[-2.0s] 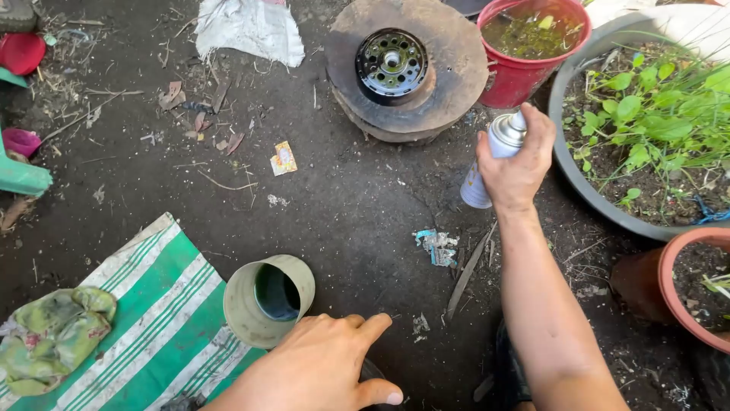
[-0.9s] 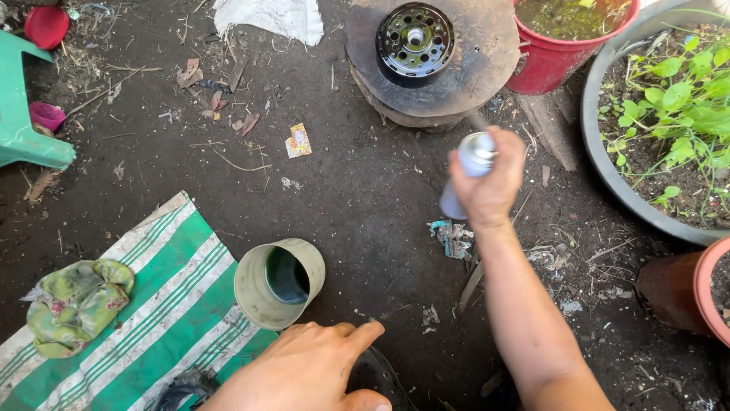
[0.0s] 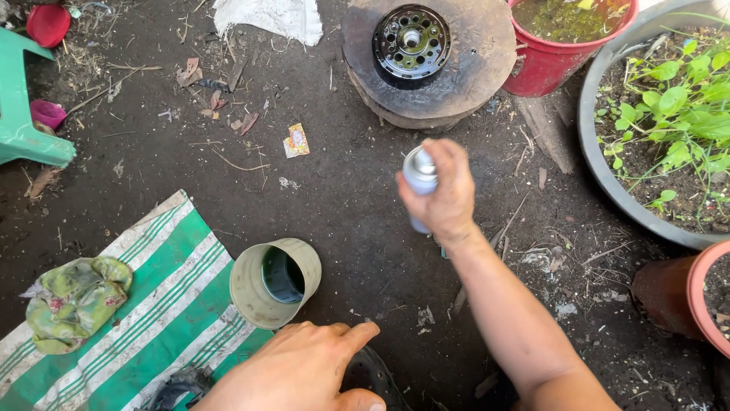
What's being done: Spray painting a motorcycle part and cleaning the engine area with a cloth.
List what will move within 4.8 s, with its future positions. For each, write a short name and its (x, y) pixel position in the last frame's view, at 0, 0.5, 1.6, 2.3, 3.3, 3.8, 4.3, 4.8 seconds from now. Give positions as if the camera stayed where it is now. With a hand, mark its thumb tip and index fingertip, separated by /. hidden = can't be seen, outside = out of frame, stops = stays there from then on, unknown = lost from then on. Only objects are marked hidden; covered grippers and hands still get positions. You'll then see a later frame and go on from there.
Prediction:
spray paint can: (421, 185) (521, 132) (454, 186) (556, 84) (522, 163) (567, 137) (580, 123) (586, 116)
black spray can cap: hidden hidden hidden hidden (381, 96) outside outside (464, 9)
left hand: (386, 402)/(377, 328) (385, 402)/(375, 325) (370, 350)/(354, 315) (345, 341)/(338, 319) outside/(373, 40) outside outside outside
right hand: (398, 176)/(428, 143) (511, 99)/(556, 73) (437, 202)/(443, 163) (538, 65)/(586, 26) (494, 167)/(525, 119) (537, 133)/(583, 89) (549, 119)/(599, 76) (556, 110)/(607, 68)

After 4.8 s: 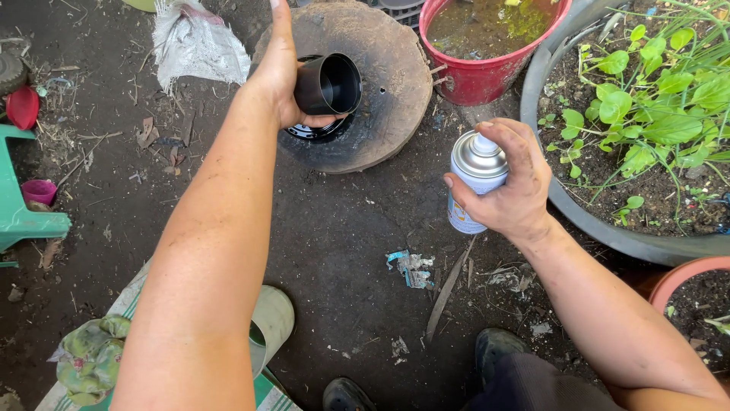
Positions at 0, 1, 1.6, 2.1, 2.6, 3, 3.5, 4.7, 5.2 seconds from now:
spray paint can: (476, 179) (485, 177) (471, 194) (438, 184) (369, 250) (446, 184) (345, 265) (359, 251) (376, 253)
black spray can cap: (327, 85) (280, 152) (247, 178) outside outside outside outside outside outside
left hand: outside/(334, 64) (338, 98)/(295, 104) (294, 115)/(261, 118) (192, 409)/(227, 403) (181, 401)/outside outside outside (167, 408)/outside (188, 393)/(224, 405)
right hand: (448, 172)/(485, 130) (459, 169)/(500, 122) (444, 184)/(481, 142) (419, 165)/(442, 136) (355, 260)/(358, 233) (428, 161)/(455, 132) (331, 274)/(329, 246) (345, 259)/(344, 231) (360, 262)/(363, 233)

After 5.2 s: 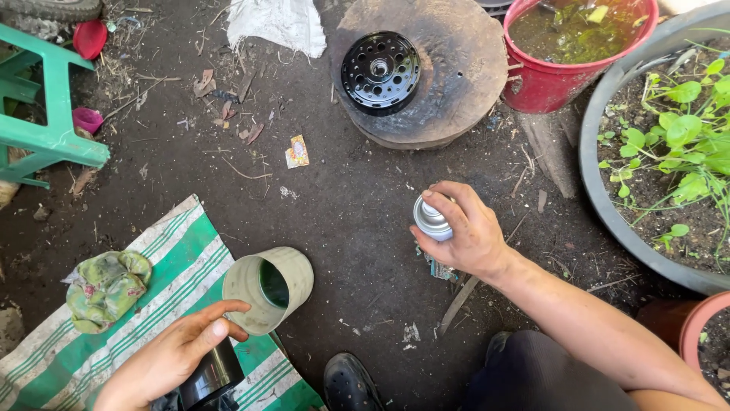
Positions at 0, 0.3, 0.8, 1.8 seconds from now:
spray paint can: (433, 218) (479, 174) (533, 135) (452, 207)
left hand: (229, 315)/(251, 341) (227, 315)/(250, 347) (232, 308)/(259, 314) (212, 335)/(248, 312)
right hand: (413, 227)/(429, 195) (458, 163)/(485, 131) (513, 113)/(564, 82) (431, 219)/(449, 182)

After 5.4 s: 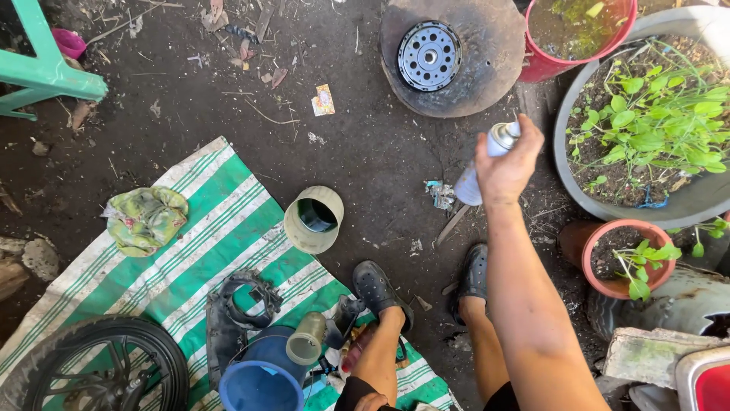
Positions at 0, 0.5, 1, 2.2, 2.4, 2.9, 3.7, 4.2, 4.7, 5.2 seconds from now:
spray paint can: (487, 163) (418, 175) (503, 140) outside hidden hidden outside outside stops
black spray can cap: hidden hidden (383, 408) hidden hidden hidden outside outside outside outside
right hand: (485, 135)/(522, 114) (402, 159)/(421, 129) (503, 103)/(552, 82) unknown

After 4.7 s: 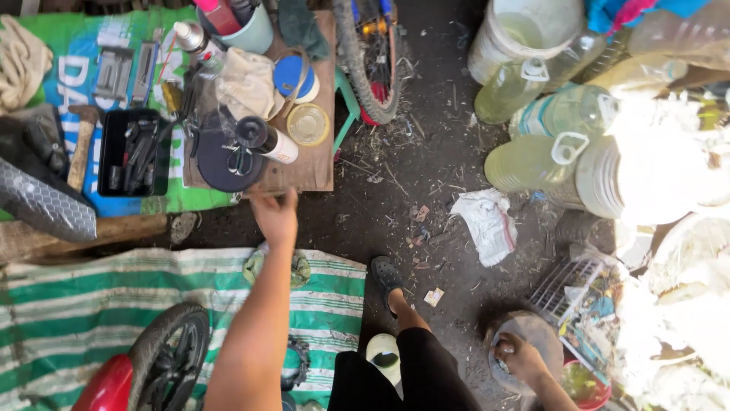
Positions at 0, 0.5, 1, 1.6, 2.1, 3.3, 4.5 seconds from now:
left hand: (290, 187)/(274, 200) outside/(304, 409) outside outside outside outside outside
right hand: (494, 350)/(496, 335) outside outside outside outside outside outside

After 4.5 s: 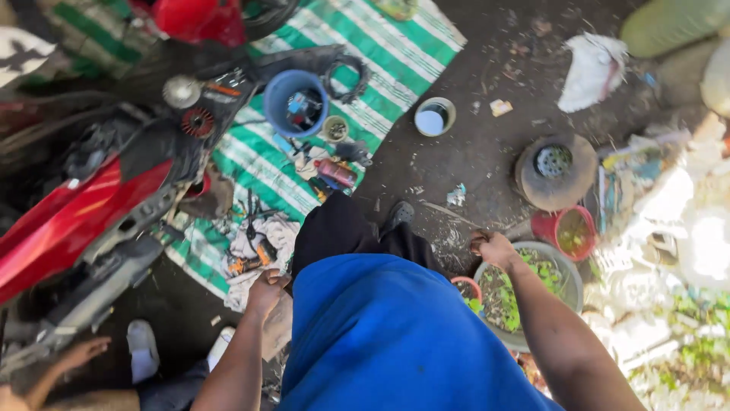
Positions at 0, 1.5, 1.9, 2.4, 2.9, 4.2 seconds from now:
left hand: (292, 273)/(279, 269) (210, 343)/(210, 329) (190, 380)/(186, 371) (145, 369)/(141, 362) (129, 336)/(134, 326) (251, 273)/(256, 267)
right hand: (469, 244)/(468, 237) (357, 301)/(359, 287) (373, 307)/(376, 297) (342, 296)/(342, 279) (174, 304)/(181, 292) (219, 295)/(218, 291)

